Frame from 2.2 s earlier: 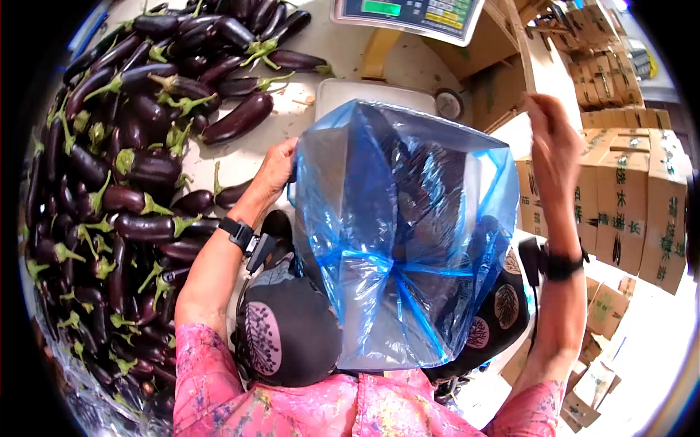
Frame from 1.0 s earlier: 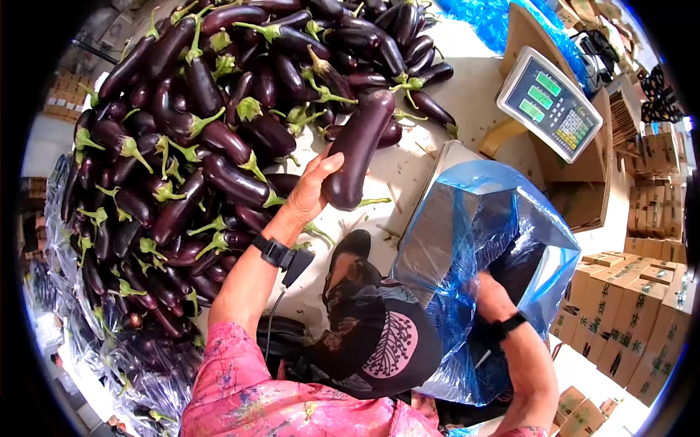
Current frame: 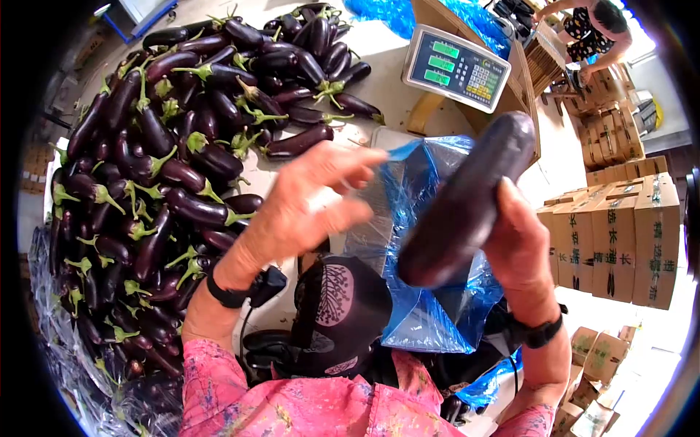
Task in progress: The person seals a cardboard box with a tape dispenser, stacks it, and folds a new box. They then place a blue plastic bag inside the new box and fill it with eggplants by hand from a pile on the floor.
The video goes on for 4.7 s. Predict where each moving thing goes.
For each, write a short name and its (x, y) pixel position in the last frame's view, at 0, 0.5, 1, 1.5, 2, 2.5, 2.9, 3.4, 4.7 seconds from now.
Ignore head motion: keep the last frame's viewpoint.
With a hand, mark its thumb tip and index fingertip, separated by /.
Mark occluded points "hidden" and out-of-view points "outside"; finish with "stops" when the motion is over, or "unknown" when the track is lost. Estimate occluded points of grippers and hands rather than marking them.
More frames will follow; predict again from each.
long purple eggplant: (468, 200) (420, 212) hidden hidden hidden hidden hidden hidden hidden
curved purple eggplant: (297, 142) (297, 142) (311, 144) (281, 158) (276, 171) stops
large dark purple eggplant: (197, 208) (197, 208) (197, 208) (197, 208) (195, 206) (223, 183) (411, 218) hidden hidden
plump purple eggplant: (184, 175) (184, 175) (184, 175) (184, 175) (184, 175) (184, 175) (184, 175) (187, 175) (252, 214)
left hand: (364, 206)/(371, 153) (287, 179)/(281, 162) (307, 165)/(299, 144) (267, 156)/(275, 160) (204, 204)/(185, 211) (235, 187)/(222, 164) (281, 170)/(277, 159) (195, 172)/(197, 177) (252, 253)/(253, 199)
right hand: (498, 183)/(462, 172) (408, 216)/(409, 220) (403, 228)/(401, 221) (420, 238)/(414, 231) (414, 228)/(412, 222) (402, 220)/(408, 216) (398, 214)/(403, 198) (408, 209)/(405, 200) (416, 220)/(432, 208)

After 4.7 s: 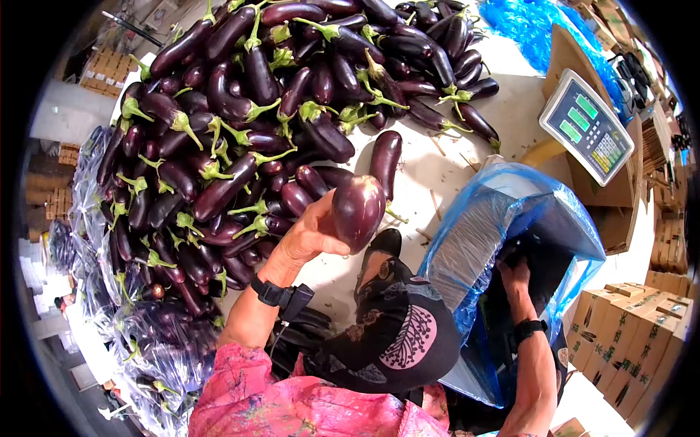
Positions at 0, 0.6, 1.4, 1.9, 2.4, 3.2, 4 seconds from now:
plump purple eggplant: (358, 210) (331, 203) (594, 266) (523, 327) (502, 314) (495, 272) hidden
thick dark purple eggplant: (328, 137) (328, 137) (328, 137) (328, 137) (328, 137) (330, 135) (426, 197)
left hand: (342, 251)/(359, 190) (295, 169)/(355, 172) (618, 276)/(603, 205) (514, 346)/(542, 354) (399, 222)/(409, 208) (332, 131)/(310, 126) (429, 164)/(434, 156)
right hand: (497, 262)/(515, 256) (510, 269)/(518, 269) (582, 274)/(562, 263) (533, 316)/(531, 293) (500, 286)/(499, 276) (472, 282)/(476, 278) (496, 265)/(513, 230)

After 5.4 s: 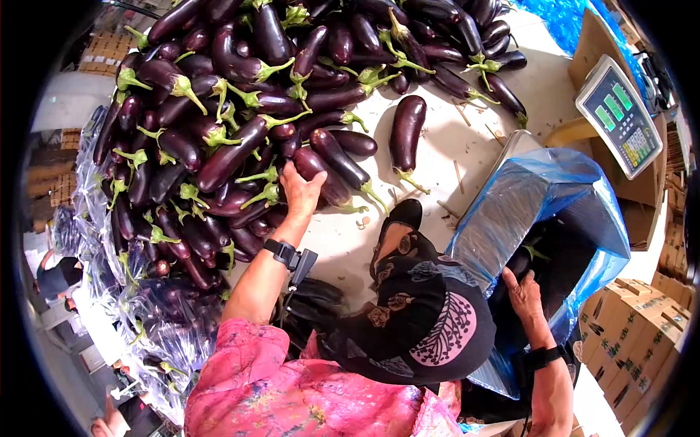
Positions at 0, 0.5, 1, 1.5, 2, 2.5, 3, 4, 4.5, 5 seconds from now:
reddish purple eggplant: (320, 177) (337, 181) (357, 186) (375, 193) (362, 218) stops
long dark purple eggplant: (339, 158) (339, 158) (339, 158) (339, 158) (339, 158) (369, 154) (442, 171) (579, 247) (565, 261) (538, 284)
left hand: (324, 173)/(296, 162) (328, 190)/(336, 168) (347, 179)/(355, 173) (383, 197)/(373, 176) (352, 188)/(334, 181) (366, 165)/(386, 137) (435, 208)/(450, 166) (597, 251)/(582, 235) (590, 256)/(570, 245) (562, 263)/(550, 230)
right hand: (503, 269)/(524, 277) (503, 268)/(524, 276) (532, 272)/(543, 279) (581, 287)/(580, 274) (539, 279)/(540, 267) (533, 278)/(535, 262) (549, 291)/(551, 270) (615, 296)/(619, 280) (616, 298)/(620, 282) (611, 293)/(615, 279)

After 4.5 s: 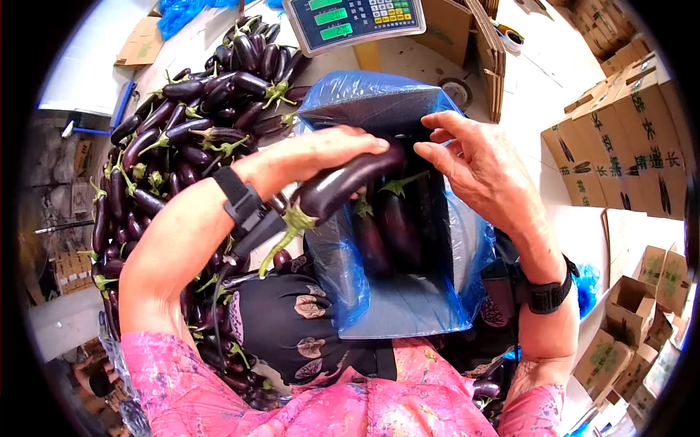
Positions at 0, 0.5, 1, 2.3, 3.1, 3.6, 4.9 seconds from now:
reddish purple eggplant: (282, 260) (282, 260) (282, 260) (226, 235) (259, 279) (274, 287) (274, 287)
long dark purple eggplant: (348, 180) (422, 204) hidden hidden hidden hidden hidden
slender dark eggplant: (240, 282) (240, 282) (240, 282) (240, 282) (240, 282) (240, 282) (228, 267)
left hand: (387, 144)/(378, 155) (429, 164)/(403, 150) (252, 200)/(258, 177) (195, 249)/(218, 229) (253, 298)/(240, 282) (310, 348)/(304, 335) (235, 279)/(224, 259)
right hand: (423, 146)/(431, 124) (432, 145)/(439, 126) (418, 226)/(405, 201) (340, 254)/(340, 236) (320, 248)/(327, 247) (337, 233)/(338, 220) (335, 245)/(344, 237)

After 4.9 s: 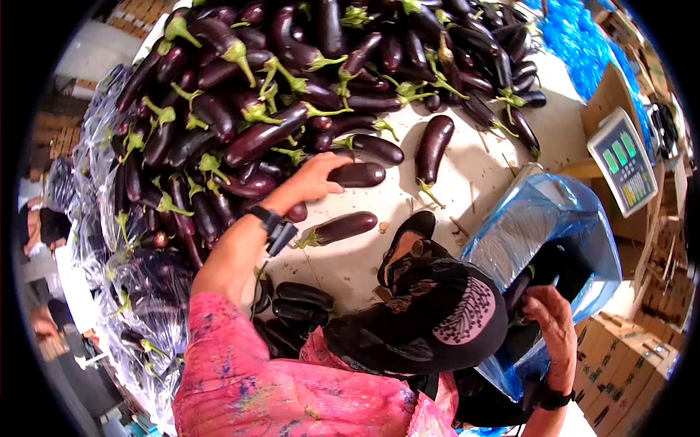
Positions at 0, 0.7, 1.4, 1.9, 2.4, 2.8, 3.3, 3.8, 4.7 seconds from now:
reddish purple eggplant: (345, 227) (345, 227) (345, 227) (345, 227) (345, 227) hidden hidden hidden (416, 195)
slender dark eggplant: (352, 175) (637, 233) (549, 267) (550, 261) (574, 279) stops
glossy purple eggplant: (375, 150) (375, 150) (375, 150) (378, 149) (423, 154) (607, 235) (550, 271) (552, 280) (548, 299)
left hand: (339, 189)/(349, 161) (629, 217)/(625, 197) (347, 207)/(346, 196) (352, 161)/(363, 138) (418, 160)/(434, 139) (601, 272)/(615, 242) (522, 281)/(538, 276) (526, 237)/(533, 226) (404, 225)/(409, 192)
right hand: (530, 301)/(527, 295) (606, 245)/(614, 213) (522, 272)/(539, 255) (522, 274)/(539, 256) (551, 278)/(554, 268) (616, 291)/(611, 239) (538, 288)/(562, 277) (522, 301)/(551, 280) (563, 307)/(569, 296)

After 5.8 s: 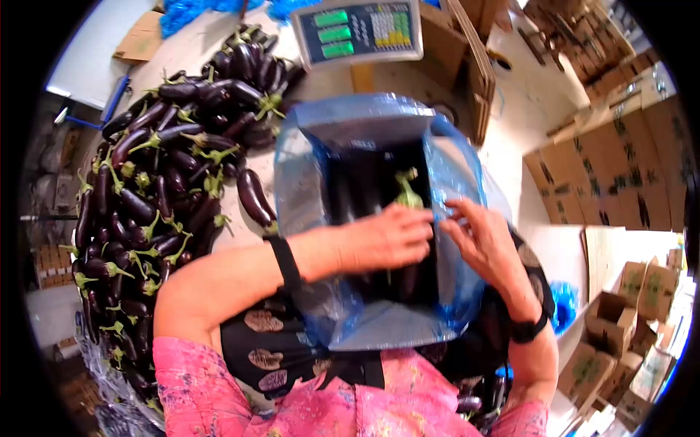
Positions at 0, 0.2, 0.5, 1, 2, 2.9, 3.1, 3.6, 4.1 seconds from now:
reddish purple eggplant: (407, 246) (405, 241) (395, 241) (394, 229) hidden hidden hidden hidden hidden
long-stemmed purple eggplant: (201, 215) (201, 215) (201, 215) (201, 215) (201, 215) (214, 208) (205, 210) (219, 262) (258, 362)
left hand: (403, 255)/(426, 248) (402, 265)/(426, 252) (388, 251)/(407, 226) (381, 259)/(393, 245) (212, 282)/(208, 273) (212, 214)/(207, 202) (193, 213)/(196, 199) (211, 255)/(208, 237) (231, 343)/(249, 338)
right hand: (448, 223)/(450, 204) (466, 208)/(466, 192) (469, 200)/(466, 185) (458, 210)/(456, 192) (402, 224)/(406, 184) (392, 215)/(398, 180) (392, 217)/(397, 181) (398, 216)/(405, 180) (394, 207)/(403, 178)

